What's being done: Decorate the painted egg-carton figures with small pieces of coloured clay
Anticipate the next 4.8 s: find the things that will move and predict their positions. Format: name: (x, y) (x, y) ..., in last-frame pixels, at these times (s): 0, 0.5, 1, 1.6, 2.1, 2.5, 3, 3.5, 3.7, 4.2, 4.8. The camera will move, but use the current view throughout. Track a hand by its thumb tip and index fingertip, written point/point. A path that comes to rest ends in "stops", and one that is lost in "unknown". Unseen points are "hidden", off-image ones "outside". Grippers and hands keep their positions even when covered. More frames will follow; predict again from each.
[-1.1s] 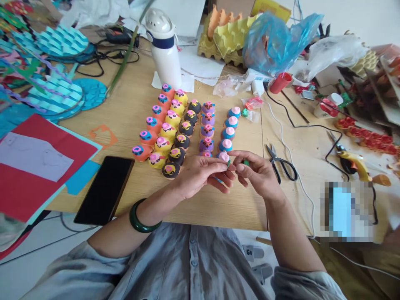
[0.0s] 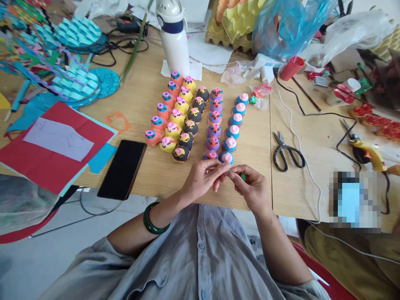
black smartphone: (123, 169) (123, 169) (123, 169) (123, 169) (123, 169) (123, 169) (123, 169) (123, 169) (127, 163) (132, 170) (125, 175)
green clay lump: (243, 177) hidden hidden (229, 184) hidden hidden hidden hidden hidden hidden hidden
small green clay loop: (229, 171) (226, 169) (221, 165) (221, 166) (216, 164) (217, 165) (218, 167) (219, 169) (223, 168) (223, 169) (226, 172)
left hand: (234, 163)/(227, 177) (227, 168)/(229, 165) (226, 169)/(229, 166) (221, 164)/(224, 163) (217, 164)/(220, 161) (214, 168)/(218, 163) (215, 173)/(218, 167) (182, 167)/(183, 151) (137, 165)/(117, 147) (143, 175)/(125, 159) (155, 174)/(150, 159)
right hand: (229, 173)/(228, 172) (229, 169)/(228, 175) (226, 168)/(223, 178) (223, 166)/(221, 179) (218, 167)/(216, 175) (215, 173)/(213, 176) (217, 174)/(216, 178) (221, 168)/(220, 173) (225, 167)/(224, 172) (224, 168)/(224, 172) (228, 169)/(226, 174)

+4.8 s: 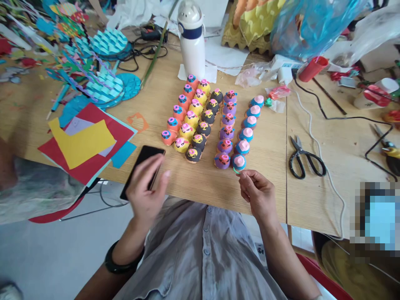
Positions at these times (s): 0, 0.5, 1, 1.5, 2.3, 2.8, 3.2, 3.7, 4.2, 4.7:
small green clay loop: (239, 174) (239, 169) (246, 167) (243, 173) (242, 178) (241, 181) (242, 178) (242, 180) (242, 179) (243, 176)
left hand: (170, 172)/(166, 157) (241, 169)/(242, 169) (246, 162)/(246, 166) (243, 172)/(246, 173) (242, 177)/(244, 181) (245, 177)/(245, 183) (243, 172)/(244, 183) (244, 177)/(244, 184) (244, 175)/(244, 182) (241, 177)/(245, 174)
right hand: (242, 172)/(238, 177) (244, 170)/(239, 177) (252, 165)/(247, 168) (248, 171)/(244, 173) (242, 180)/(238, 172) (243, 180)/(237, 174) (245, 179)/(245, 178) (244, 180)/(242, 179) (244, 179)/(242, 178) (247, 174)/(245, 178)

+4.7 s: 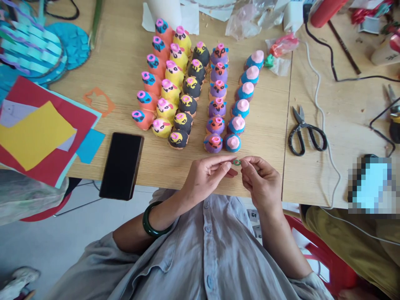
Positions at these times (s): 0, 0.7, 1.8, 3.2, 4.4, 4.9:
small green clay loop: (237, 162) (234, 164) (234, 164) (234, 159) (235, 142) (235, 142)
left hand: (235, 164)/(240, 159) (235, 160)/(234, 162) (234, 161)/(233, 164) (229, 157)/(233, 155) (233, 143)/(238, 138) (235, 142)/(239, 137)
right hand: (242, 160)/(239, 163) (236, 163)/(235, 166) (235, 163)/(234, 169) (236, 159)/(235, 163) (234, 142)/(241, 149) (244, 144)/(243, 147)

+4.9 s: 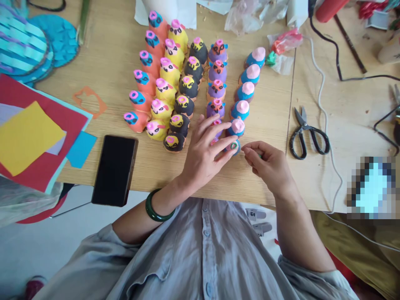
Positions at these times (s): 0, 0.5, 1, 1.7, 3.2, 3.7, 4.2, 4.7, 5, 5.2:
green clay lump: (251, 158) (249, 162) (247, 168) (253, 168) (240, 172) (237, 174) (225, 167) (223, 172) (220, 176) (226, 177)
left hand: (234, 146)/(238, 142) (244, 166)/(250, 157) (245, 171)/(253, 162) (250, 165)/(247, 164) (241, 175)/(253, 165) (241, 175)/(249, 172) (235, 169)/(238, 168) (238, 173)/(241, 173) (239, 172)/(242, 168) (250, 177)/(251, 166)
right hand: (244, 148)/(243, 151) (253, 159)/(253, 144) (250, 168)/(246, 166) (251, 172)/(251, 165) (252, 171)/(250, 165) (248, 171)/(243, 173) (257, 168)/(252, 173) (262, 162)/(254, 176) (263, 164)/(253, 176) (253, 167)/(250, 186)

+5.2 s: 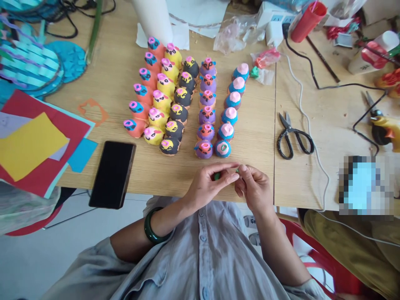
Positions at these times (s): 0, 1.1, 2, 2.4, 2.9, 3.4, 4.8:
green clay lump: (217, 176) (214, 174) (211, 177) (210, 175) (208, 173) hidden hidden
small green clay loop: (238, 171) (231, 168) (229, 168) (229, 166) (228, 166) (226, 166) (227, 170)
left hand: (238, 174)/(240, 164) (233, 170)/(235, 163) (230, 171)/(233, 166) (229, 169)/(232, 166) (228, 166)/(231, 163) (222, 161)/(230, 166) (225, 162)/(229, 167)
right hand: (241, 165)/(239, 183) (233, 170)/(229, 175) (231, 171)/(227, 179) (231, 170)/(227, 183) (231, 169)/(227, 178) (228, 170)/(226, 173) (230, 168)/(227, 173)

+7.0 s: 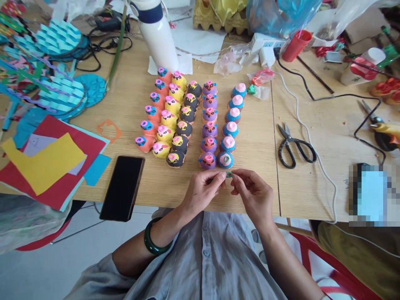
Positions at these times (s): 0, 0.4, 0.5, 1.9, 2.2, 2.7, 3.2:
green clay lump: (213, 182) (213, 183) (209, 180) (208, 175) (208, 174) (201, 174) (201, 174)
small green clay loop: (229, 175) (229, 174) (230, 174) (227, 171) (227, 169) (231, 140) (232, 138)
left hand: (228, 172)/(223, 188) (226, 174)/(230, 179) (223, 172)/(229, 171) (225, 168)/(225, 172) (224, 166)/(225, 169) (214, 163)/(223, 163) (213, 164)/(223, 166)
right hand: (234, 176)/(231, 173) (233, 173)/(233, 176) (233, 172)/(233, 175) (228, 168)/(228, 173) (227, 167)/(227, 172) (232, 138)/(235, 144) (233, 140)/(235, 141)

